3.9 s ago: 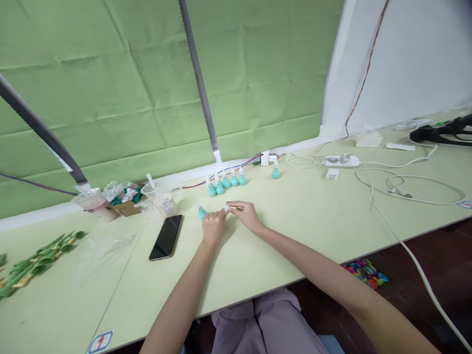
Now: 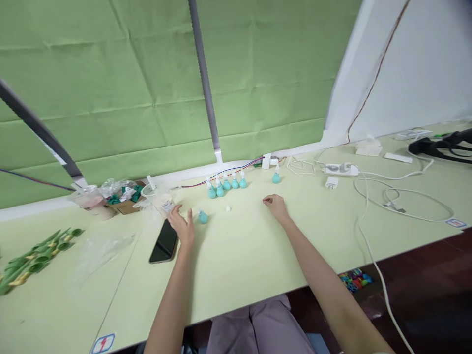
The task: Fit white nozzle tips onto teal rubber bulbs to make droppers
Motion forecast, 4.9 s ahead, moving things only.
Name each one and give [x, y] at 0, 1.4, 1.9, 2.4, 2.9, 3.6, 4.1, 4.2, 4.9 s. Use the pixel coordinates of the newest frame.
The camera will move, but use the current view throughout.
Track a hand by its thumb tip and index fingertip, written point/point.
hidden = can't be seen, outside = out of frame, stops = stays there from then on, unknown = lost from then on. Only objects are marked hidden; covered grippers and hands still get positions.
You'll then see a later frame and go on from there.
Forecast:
teal rubber bulb: [204, 218] [227, 226] [225, 225] [220, 224] [226, 221] [228, 212] [203, 211] [207, 211] [210, 216]
translucent white nozzle tip: [200, 212] [231, 220] [231, 220] [226, 217] [232, 217] [234, 211] [244, 205] [244, 207] [245, 210]
left hand: [189, 210]/[181, 205] [230, 226]/[230, 223] [228, 224]/[228, 220] [224, 222]/[224, 217] [231, 222]/[231, 217] [232, 217]/[228, 215] [206, 209]/[205, 208] [211, 210]/[211, 208] [202, 211]/[191, 203]
right hand: [264, 201]/[262, 201] [235, 218]/[235, 220] [241, 205]/[240, 209] [253, 207]/[250, 204] [233, 218]/[228, 215] [237, 213]/[230, 212] [247, 206]/[241, 203] [244, 208]/[238, 204] [261, 197]/[261, 187]

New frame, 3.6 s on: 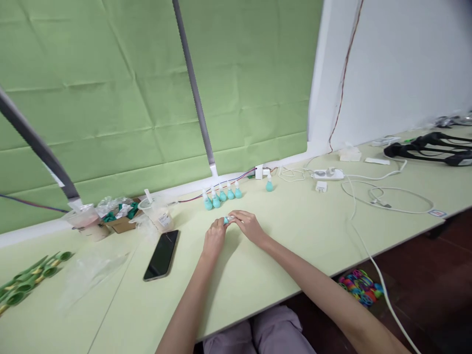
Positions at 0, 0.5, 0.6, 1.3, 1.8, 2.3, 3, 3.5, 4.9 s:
teal rubber bulb: [226, 221] [201, 222] [205, 222] [208, 227] [208, 227] [208, 227] [223, 231] stops
translucent white nozzle tip: [231, 218] [241, 213] [241, 215] [242, 218] [242, 218] [239, 219] [231, 222] [232, 228] [231, 231]
left hand: [229, 225]/[226, 224] [204, 220]/[203, 219] [208, 220]/[209, 219] [200, 222]/[188, 215] [194, 225]/[186, 220] [212, 226]/[210, 222] [229, 229]/[229, 227] [231, 233]/[230, 229] [229, 235]/[229, 229]
right hand: [233, 219]/[227, 219] [243, 214]/[238, 212] [242, 216]/[235, 213] [256, 204]/[255, 194] [257, 206]/[253, 200] [238, 221]/[237, 218] [232, 225]/[231, 221] [234, 228]/[230, 229] [256, 215]/[254, 213]

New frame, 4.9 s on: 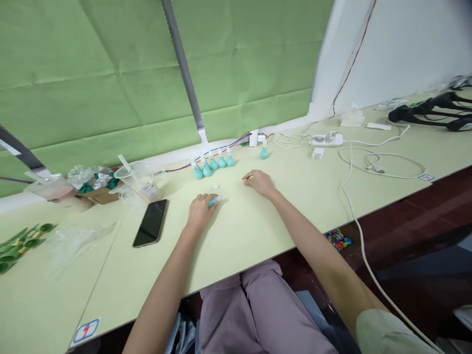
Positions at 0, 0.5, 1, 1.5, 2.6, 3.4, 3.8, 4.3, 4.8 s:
teal rubber bulb: [212, 203] [213, 204] [213, 202] [210, 212] [206, 211] [208, 211] stops
left hand: [218, 203]/[217, 198] [220, 204]/[219, 199] [222, 203]/[220, 199] [218, 200]/[221, 208] [217, 197]/[218, 201] [217, 198]/[220, 201] [218, 195]/[221, 198] stops
right hand: [246, 183]/[244, 181] [222, 194]/[222, 193] [219, 200]/[218, 198] [216, 206]/[216, 203] [216, 203]/[213, 197] [217, 201]/[214, 196] stops

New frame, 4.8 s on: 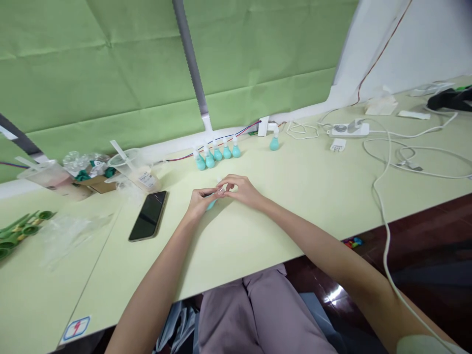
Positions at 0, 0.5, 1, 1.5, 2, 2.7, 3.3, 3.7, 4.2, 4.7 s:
teal rubber bulb: [211, 204] [202, 190] [199, 190] stops
white plastic cap: [218, 179] [218, 179] [218, 179] [218, 179] [220, 181] [223, 184] [228, 181] stops
translucent white nozzle tip: [220, 192] [198, 178] [194, 179] stops
left hand: [224, 193]/[224, 190] [203, 179]/[198, 175] [200, 179]/[194, 175] [203, 184]/[187, 171] [217, 181]/[224, 181] [225, 185]/[222, 183] [229, 182]/[228, 178] [228, 181]/[228, 178] [228, 180]/[227, 178] [232, 182]/[229, 178]
right hand: [222, 193]/[218, 188] [264, 161]/[265, 157] [257, 170]/[256, 170] [242, 177]/[242, 175] [240, 177]/[239, 176] [237, 182]/[236, 180] [231, 180]/[232, 180] [230, 179]/[231, 178] [230, 178]/[232, 178] [233, 182]/[230, 178]

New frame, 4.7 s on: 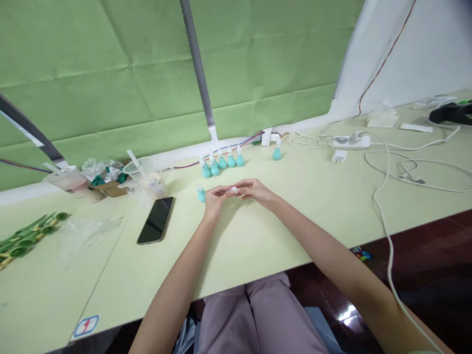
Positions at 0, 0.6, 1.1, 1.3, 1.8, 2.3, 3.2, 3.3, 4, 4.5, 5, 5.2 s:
teal rubber bulb: [202, 197] [202, 197] [202, 197] [202, 197] [201, 191] [223, 195] [225, 197] [227, 198] [227, 198] [230, 188] [239, 188] [237, 186]
white plastic cap: [234, 190] [236, 191] [231, 187] [233, 188] [244, 180] [234, 187] [236, 190] [237, 191] [237, 190] [231, 172] [237, 173] [237, 172]
translucent white nozzle tip: [200, 189] [200, 189] [200, 189] [200, 189] [201, 187] [228, 191] [231, 193] [232, 193] hidden hidden hidden hidden
left hand: [235, 190]/[233, 186] [237, 191]/[234, 188] [230, 187]/[228, 186] [231, 186]/[230, 187] [212, 187]/[208, 186] [230, 194]/[228, 190] [235, 195]/[236, 192] [235, 197]/[237, 194] [237, 197]/[238, 195] [226, 184]/[226, 174] [195, 184]/[201, 182] [196, 184]/[203, 183]
right hand: [236, 190]/[234, 186] [238, 191]/[238, 190] [232, 189]/[230, 182] [232, 189]/[232, 183] [241, 179]/[241, 172] [237, 187]/[233, 184] [237, 190]/[238, 190] [237, 192]/[240, 193] [237, 192]/[235, 186] [228, 198]/[226, 190] [234, 193]/[238, 189] [235, 191]/[236, 185]

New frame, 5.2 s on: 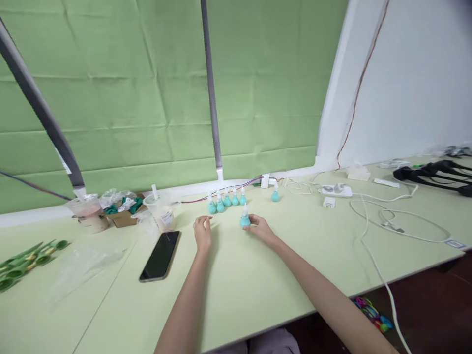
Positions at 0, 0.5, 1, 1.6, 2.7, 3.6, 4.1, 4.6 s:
teal rubber bulb: [245, 222] [233, 204] stops
white plastic cap: [246, 209] [234, 195] [229, 194] stops
teal rubber bulb: [275, 197] [275, 197] [275, 197] [274, 194] [220, 224] [206, 229] stops
white plastic cap: [276, 188] [276, 188] [276, 188] hidden [260, 210] [254, 218] [239, 224] [239, 226]
left hand: [208, 217]/[213, 217] [208, 218]/[213, 217] [211, 218]/[216, 218] [213, 217]/[218, 218] [222, 218]/[219, 216] [232, 223]/[223, 212] [237, 227]/[238, 224] [236, 228]/[237, 227]
right hand: [244, 227]/[244, 221] [232, 209]/[234, 204] [230, 206]/[231, 201] [273, 185]/[275, 176] [253, 210]/[252, 207] [249, 219]/[247, 216] [241, 227]/[240, 222] [243, 226]/[241, 227]

